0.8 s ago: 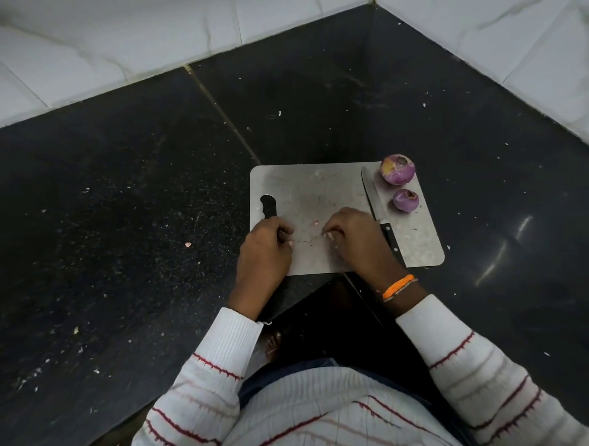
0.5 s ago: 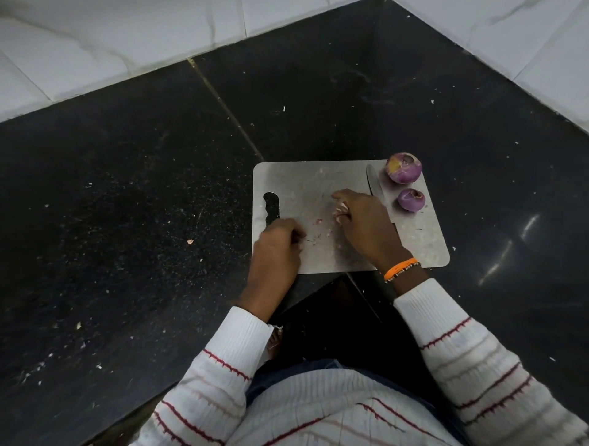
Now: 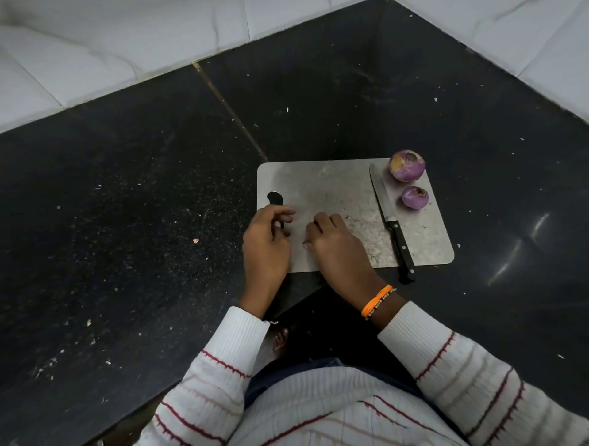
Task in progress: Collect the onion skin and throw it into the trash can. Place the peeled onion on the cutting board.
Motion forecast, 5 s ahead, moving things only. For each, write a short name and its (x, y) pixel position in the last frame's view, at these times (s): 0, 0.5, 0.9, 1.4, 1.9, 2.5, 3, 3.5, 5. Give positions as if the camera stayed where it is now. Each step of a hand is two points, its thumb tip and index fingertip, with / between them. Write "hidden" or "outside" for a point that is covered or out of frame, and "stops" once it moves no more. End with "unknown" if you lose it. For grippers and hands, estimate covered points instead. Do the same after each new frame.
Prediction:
onion skin scraps: (324, 227) (324, 227) (324, 232) (324, 240) (324, 250) outside outside hidden hidden
left hand: (272, 226)/(294, 210) (267, 244)/(288, 222) (265, 249)/(279, 224) (275, 258)/(293, 234) (290, 275)/(303, 262) outside outside outside (282, 346)/(294, 344)
right hand: (316, 261)/(318, 250) (339, 214)/(336, 212) (330, 232)/(322, 232) (346, 250)/(334, 245) (324, 255)/(321, 248) outside outside outside (310, 339)/(299, 344)

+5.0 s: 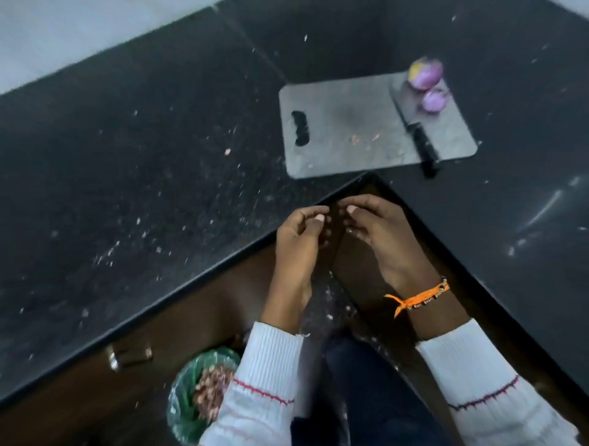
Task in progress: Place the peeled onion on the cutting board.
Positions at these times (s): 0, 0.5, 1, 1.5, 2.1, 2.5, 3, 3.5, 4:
large peeled red onion: (425, 74) (425, 74) (426, 76) (419, 72) (356, 119) stops
small peeled red onion: (434, 100) (434, 100) hidden hidden (436, 100) (397, 98) (392, 106) stops
black-handled knife: (413, 126) (413, 126) (413, 126) (413, 126) (413, 126) (413, 126) (413, 126) (415, 112) (415, 105)
left hand: (320, 216)/(332, 208) (384, 124)/(400, 116) (364, 102)/(374, 97) (373, 126)/(359, 92) (361, 124)/(360, 86) (365, 119)/(357, 85) (363, 120)/(357, 86) (366, 118)/(360, 87) (368, 116)/(360, 86)
right hand: (346, 209)/(337, 204) (421, 114)/(410, 106) (426, 71)/(450, 51) (415, 67)/(440, 45) (441, 103)/(442, 77) (399, 94)/(399, 77) (388, 106)/(392, 86) (418, 116)/(410, 100) (415, 109)/(413, 96)

